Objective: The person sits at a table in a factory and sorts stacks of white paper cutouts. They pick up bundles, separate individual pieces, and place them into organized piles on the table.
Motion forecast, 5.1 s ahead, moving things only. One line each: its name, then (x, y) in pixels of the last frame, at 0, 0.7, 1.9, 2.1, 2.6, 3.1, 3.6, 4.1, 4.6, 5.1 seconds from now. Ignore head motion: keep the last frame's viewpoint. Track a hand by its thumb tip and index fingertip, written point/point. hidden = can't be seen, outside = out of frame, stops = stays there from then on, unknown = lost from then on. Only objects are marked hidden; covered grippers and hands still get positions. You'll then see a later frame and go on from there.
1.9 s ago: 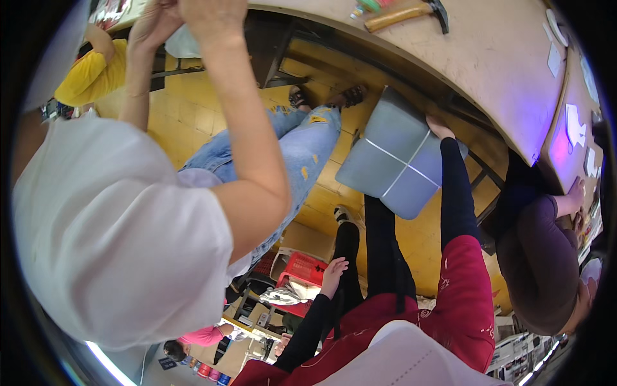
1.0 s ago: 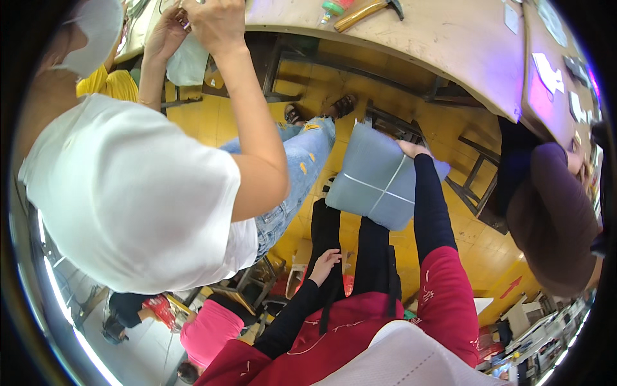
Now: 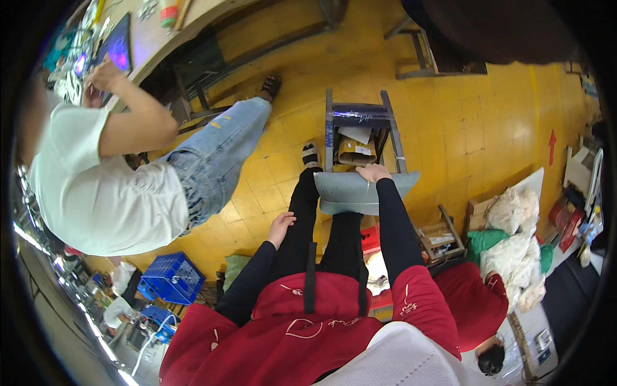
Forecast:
stool with grey padded seat: (362, 179) (415, 193) (531, 88) (530, 75) (528, 49) (540, 38) (540, 38) hidden hidden hidden
left hand: (292, 217)/(293, 213) (418, 182)/(403, 167) (527, 81)/(518, 81) (526, 66)/(518, 68) (516, 29)/(509, 37) (525, 34)/(520, 33) unknown
right hand: (357, 169)/(366, 171) (433, 182)/(422, 186) (530, 77)/(527, 85) (528, 60)/(526, 68) (515, 23)/(513, 25) (544, 29)/(543, 26) unknown

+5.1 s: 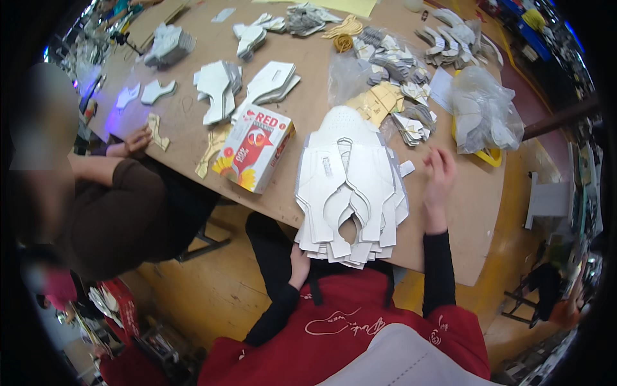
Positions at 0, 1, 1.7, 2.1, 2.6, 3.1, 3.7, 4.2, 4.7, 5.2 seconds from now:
left hand: (304, 243)/(304, 241) (301, 245)/(302, 242) (316, 224)/(317, 221) (317, 229)/(319, 226) (322, 226)/(324, 223) (274, 261)/(271, 253) (276, 169)/(272, 158) (344, 385)/(342, 374) unknown
right hand: (432, 153)/(430, 146) (388, 139)/(377, 140) (429, 167)/(431, 154) unknown

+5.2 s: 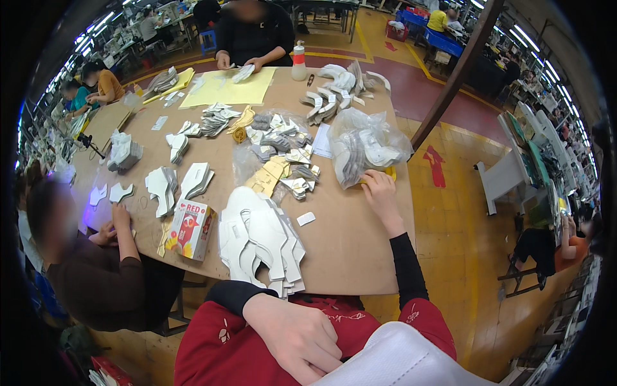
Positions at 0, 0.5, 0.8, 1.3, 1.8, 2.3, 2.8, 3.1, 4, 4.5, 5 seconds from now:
yellow tray with plastic bag of cutouts: (368, 148) (377, 142) (385, 135) stops
bundle of yellow cutouts: (268, 176) (268, 176) (268, 176) (268, 176) (268, 176) (268, 176) (268, 176) (268, 176) (268, 176) (280, 166) (280, 166)
left hand: (315, 370)/(316, 363) (236, 366)/(238, 372) outside/(228, 373) (227, 368)/(248, 344) (305, 237)/(303, 233) (329, 233)/(332, 225) (393, 258)/(404, 246) (399, 258)/(414, 244) (269, 205)/(268, 195) (276, 171)/(268, 164) (281, 177)/(267, 166)
right hand: (360, 185)/(363, 177) (370, 174)/(376, 167) (380, 166)/(384, 159) (390, 178)/(391, 175) (384, 176)/(384, 174) (386, 177)/(385, 176) (393, 176)/(392, 174) (395, 177)/(394, 174) (309, 222)/(308, 214) (311, 216)/(307, 208) (311, 216)/(308, 208)

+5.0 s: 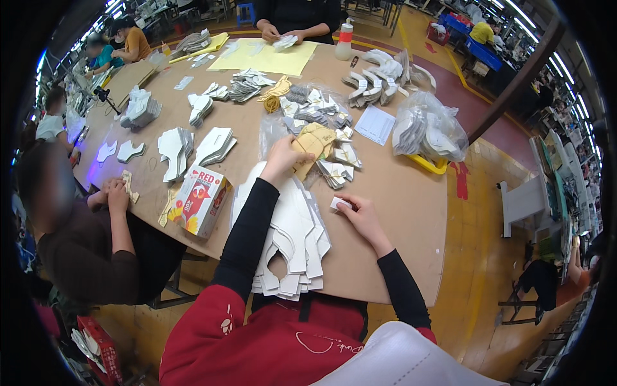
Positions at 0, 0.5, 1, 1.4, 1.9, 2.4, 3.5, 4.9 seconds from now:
bundle of yellow cutouts: (313, 145) (327, 145) (365, 173) (412, 147) (447, 127) stops
small white label: (339, 204) (333, 204) hidden hidden hidden hidden hidden (343, 217)
left hand: (312, 157)/(298, 143) (328, 152)/(321, 138) (363, 198)/(360, 177) (357, 227)/(369, 202) (357, 228)/(372, 207) (357, 228)/(372, 207) (356, 228)/(371, 207) (351, 174)/(356, 172)
right hand: (340, 206)/(337, 196) (354, 193)/(370, 175) (377, 187)/(384, 176) (414, 176)/(426, 166) (444, 150)/(454, 147) (360, 173)/(361, 162) (363, 143)/(373, 132) (351, 206)/(347, 207)

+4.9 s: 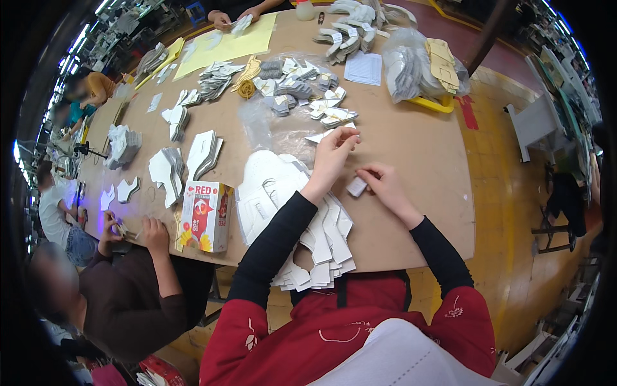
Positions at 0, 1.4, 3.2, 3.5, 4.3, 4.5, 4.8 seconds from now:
small white label: (357, 186) hidden (338, 203) stops
large stack of white shoe-upper cutouts: (289, 214) (289, 214) (282, 233) (269, 227) stops
batch of white shoe-upper cutouts: hidden hidden hidden (316, 292) (428, 179) (409, 183) (409, 183)
batch of white shoe-upper cutouts: hidden hidden hidden hidden hidden (282, 197) (342, 255)
left hand: (353, 138)/(357, 133) (374, 180)/(367, 176) (277, 229)/(256, 211) (269, 289)/(262, 288) (277, 206)/(254, 188) (283, 226)/(268, 215) (304, 264)/(303, 239)
right hand: (362, 171)/(358, 173) (377, 163)/(368, 166) (335, 230)/(335, 201) (338, 248)/(340, 213) (459, 178)/(467, 156) (426, 199)/(440, 164) (361, 256)/(356, 226)

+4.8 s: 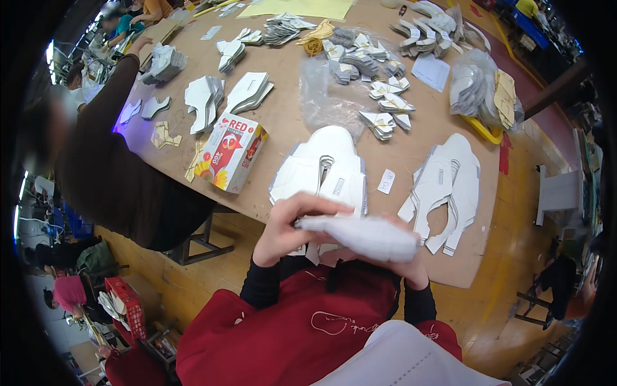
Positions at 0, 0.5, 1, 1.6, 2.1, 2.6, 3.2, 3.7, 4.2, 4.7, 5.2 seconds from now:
large stack of white shoe-upper cutouts: (323, 179) (323, 179) (323, 179) (325, 194) (314, 185) (291, 173) stops
batch of white shoe-upper cutouts: (443, 191) (443, 191) (443, 191) (444, 195) (444, 197) (444, 194) (467, 146) (420, 152) (428, 111) (404, 111) (489, 144)
batch of white shoe-upper cutouts: (362, 236) (388, 199) (382, 194) (447, 199) hidden hidden hidden hidden hidden hidden hidden
left hand: (325, 231)/(331, 206) (346, 199)/(358, 190) (330, 187)/(341, 173) (301, 170)/(284, 148) (281, 175)/(268, 155) (407, 224)/(414, 221) (468, 197)/(448, 177) (411, 123)/(423, 134) (402, 97)/(429, 101) (390, 130)/(410, 114) (361, 206)/(370, 182)
right hand: (376, 245)/(381, 214) (410, 218)/(418, 198) (410, 222)/(421, 201) (476, 213)/(497, 199) (463, 209)/(488, 193) (452, 214)/(484, 198) (470, 196)/(514, 179) (434, 175)/(457, 130) (445, 143)/(481, 101) (425, 147)/(451, 107) (520, 169)/(532, 145)

